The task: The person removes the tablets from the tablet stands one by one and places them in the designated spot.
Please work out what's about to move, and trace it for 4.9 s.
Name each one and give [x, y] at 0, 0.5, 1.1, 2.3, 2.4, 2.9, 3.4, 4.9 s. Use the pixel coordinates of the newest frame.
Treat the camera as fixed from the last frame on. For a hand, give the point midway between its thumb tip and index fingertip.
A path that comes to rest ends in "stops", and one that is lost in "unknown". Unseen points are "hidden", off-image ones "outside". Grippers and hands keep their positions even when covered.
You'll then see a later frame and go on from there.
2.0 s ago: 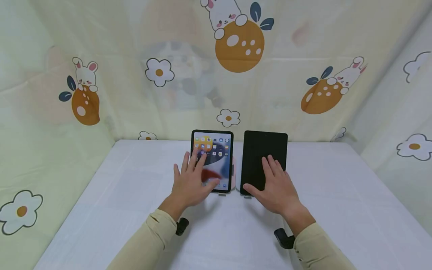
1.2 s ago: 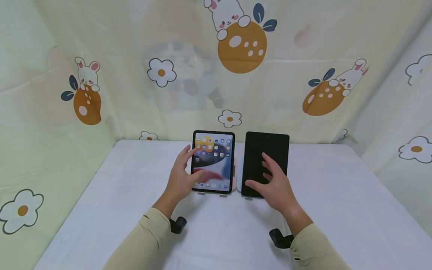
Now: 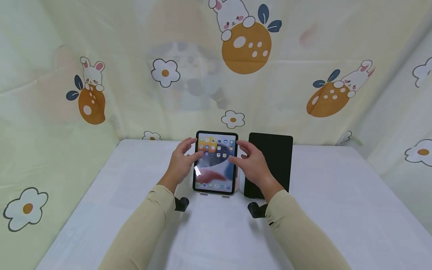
tablet with lit screen: [216, 163] [216, 163] [216, 163] [216, 161] [215, 161] [213, 163] [204, 171] [177, 203]
left hand: [208, 145] [213, 147] [217, 147] [215, 145] [215, 144] [211, 148] [203, 155] [176, 180]
right hand: [240, 149] [236, 148] [232, 147] [232, 144] [232, 144] [233, 144] [228, 149] [207, 178]

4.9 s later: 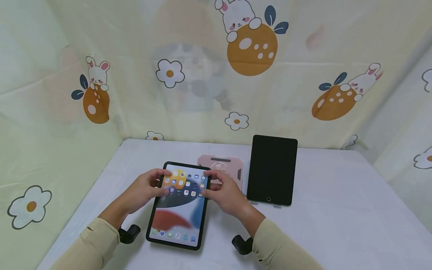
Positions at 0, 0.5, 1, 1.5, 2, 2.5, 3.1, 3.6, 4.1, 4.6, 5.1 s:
tablet with lit screen: [180, 204] [173, 214] [169, 214] [162, 215] [160, 214] [160, 215] [160, 216] [161, 217] stops
left hand: [179, 181] [174, 190] [170, 191] [165, 192] [164, 192] [162, 190] [161, 191] [161, 193] stops
right hand: [210, 180] [204, 188] [199, 190] [194, 191] [192, 192] [193, 193] [193, 195] [193, 197] [192, 198] [193, 199] [194, 202]

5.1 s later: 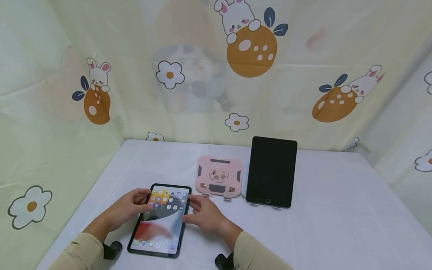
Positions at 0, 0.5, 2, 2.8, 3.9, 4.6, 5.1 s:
black tablet with dark screen: [271, 172] [271, 172] [271, 172] [271, 172] [273, 171] [280, 176] [290, 191]
left hand: [162, 196] [163, 196] [238, 158] [266, 150] [269, 148] [272, 151] [280, 164]
right hand: [193, 203] [193, 202] [294, 162] [306, 157] [294, 155] [302, 157] [313, 169]

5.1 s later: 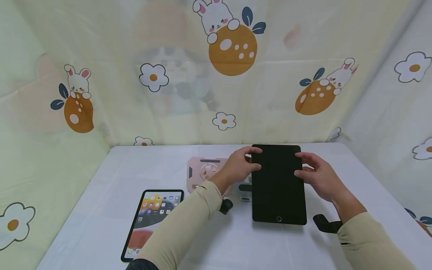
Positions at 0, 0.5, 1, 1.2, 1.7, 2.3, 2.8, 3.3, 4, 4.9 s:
black tablet with dark screen: [278, 184] [293, 200] [302, 211] [306, 216] [314, 223] [323, 226] stops
left hand: [267, 159] [281, 173] [287, 183] [290, 187] [296, 194] [302, 197] [305, 197] [306, 197] [303, 198] [304, 201]
right hand: [299, 161] [313, 175] [321, 185] [324, 190] [333, 198] [338, 198] [339, 197] [340, 198] [341, 199] [343, 200]

